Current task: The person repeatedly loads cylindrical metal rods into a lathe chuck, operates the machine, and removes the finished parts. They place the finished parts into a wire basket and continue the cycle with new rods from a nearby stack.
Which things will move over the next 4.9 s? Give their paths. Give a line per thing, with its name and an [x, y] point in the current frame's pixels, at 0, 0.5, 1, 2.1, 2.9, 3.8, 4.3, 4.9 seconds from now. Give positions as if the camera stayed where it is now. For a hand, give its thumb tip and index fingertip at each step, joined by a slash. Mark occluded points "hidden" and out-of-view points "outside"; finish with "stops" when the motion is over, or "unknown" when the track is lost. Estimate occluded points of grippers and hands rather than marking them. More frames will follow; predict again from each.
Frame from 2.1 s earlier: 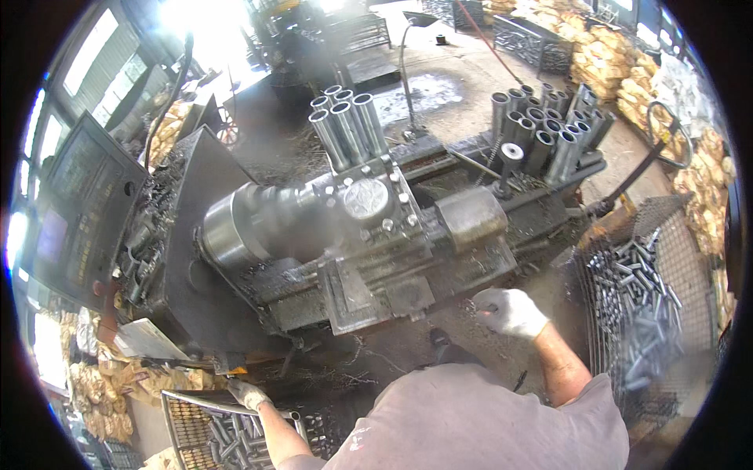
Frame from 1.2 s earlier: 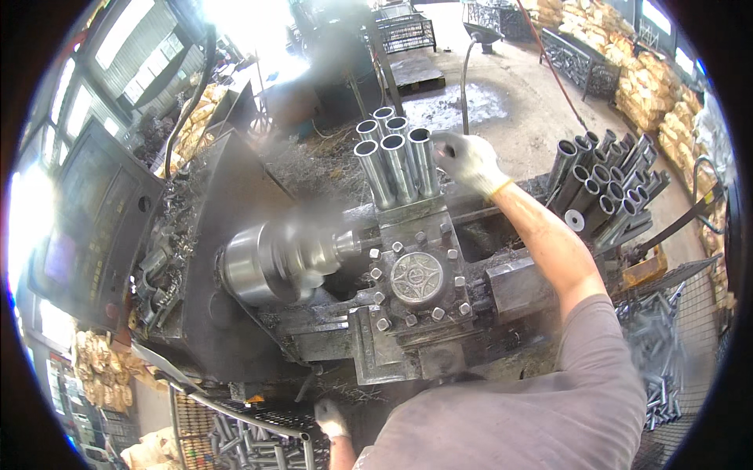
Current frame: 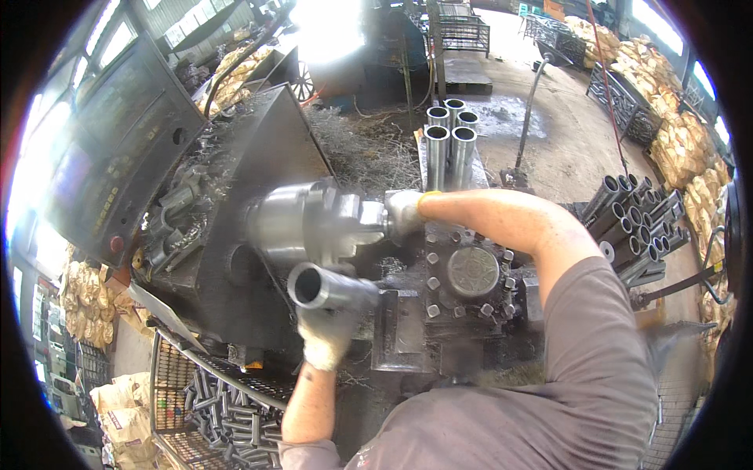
steel tube: [333, 290] [406, 328] [406, 329] [378, 308] [372, 348] [390, 220] stops
steel tube: [386, 216] [414, 209] [363, 368] [470, 361] stops
split metal sleeve: hidden hidden [375, 370] [391, 353] [372, 342] hidden hidden hidden
left hand: [367, 291]/[349, 273] [424, 328]/[411, 309] [381, 376]/[386, 354] [367, 302]/[358, 285] [337, 319]/[377, 304] [261, 381]/[272, 379] [241, 366]/[251, 372] [156, 231]/[137, 214]
right hand: [404, 240]/[403, 225] [445, 219]/[445, 201] [391, 397]/[396, 351] [430, 391]/[433, 377] [359, 375]/[377, 338] [406, 249]/[406, 224] [404, 233]/[404, 203] [555, 326]/[560, 313]

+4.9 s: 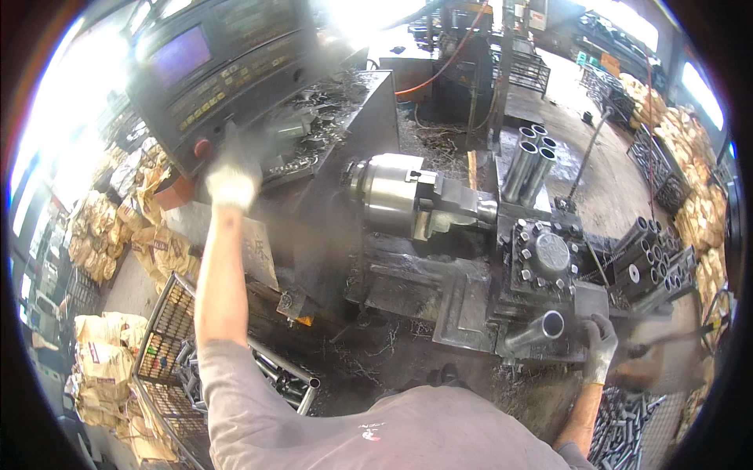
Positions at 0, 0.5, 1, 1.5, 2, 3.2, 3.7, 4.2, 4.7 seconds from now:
steel tube: [535, 333] [535, 333] [517, 336] outside outside hidden hidden hidden hidden
left hand: [253, 151]/[235, 128] [401, 336]/[401, 325] [365, 466]/[361, 466] outside outside outside outside outside unknown
right hand: [592, 322]/[596, 314] [548, 365]/[553, 355] [497, 344]/[506, 338] outside outside unknown

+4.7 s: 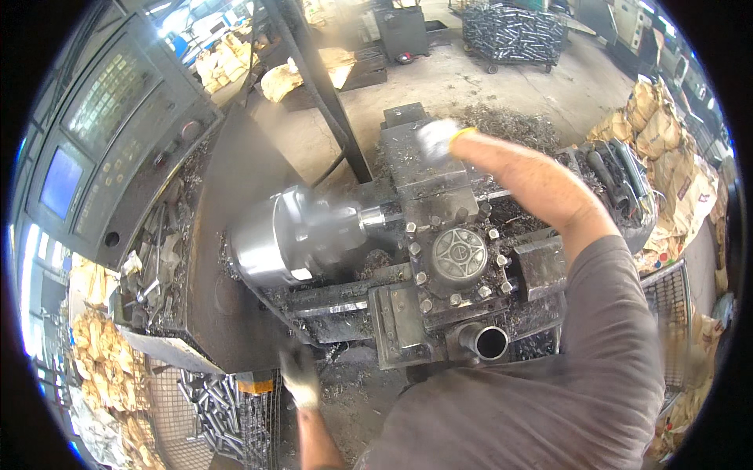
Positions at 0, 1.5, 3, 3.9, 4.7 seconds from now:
steel tube: [482, 342] [482, 342] [331, 245] [358, 216] [352, 232]
steel tube: [372, 217] [413, 362] hidden hidden hidden
split metal sleeve: hidden [386, 364] [358, 237] [344, 222] [311, 250]
left hand: [305, 347]/[296, 337] [371, 343]/[385, 336] [305, 197]/[287, 179] [254, 394]/[266, 396] [197, 256]/[171, 237]
right hand: [424, 170]/[431, 156] [443, 393]/[454, 378] [379, 261]/[359, 211] [381, 232]/[368, 202] [456, 357]/[445, 342]

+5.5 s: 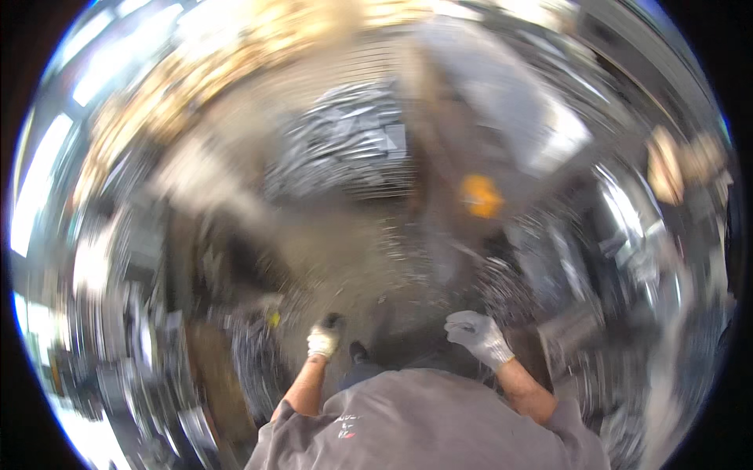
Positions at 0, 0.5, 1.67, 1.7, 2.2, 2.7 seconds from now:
flared steel tube: hidden hidden [359, 117] [359, 118] [333, 141] [275, 189]
flared steel tube: hidden hidden [384, 129] [384, 129] [384, 129] [362, 120]
left hand: [338, 323]/[336, 322] outside [298, 182]/[298, 182] [300, 177]/[301, 177] [317, 138]/[325, 146] [279, 188]/[283, 196]
right hand: [450, 333]/[450, 322] [296, 345]/[298, 336] [357, 129]/[360, 123] [359, 123]/[361, 118] [342, 141]/[349, 139] [363, 123]/[366, 123]

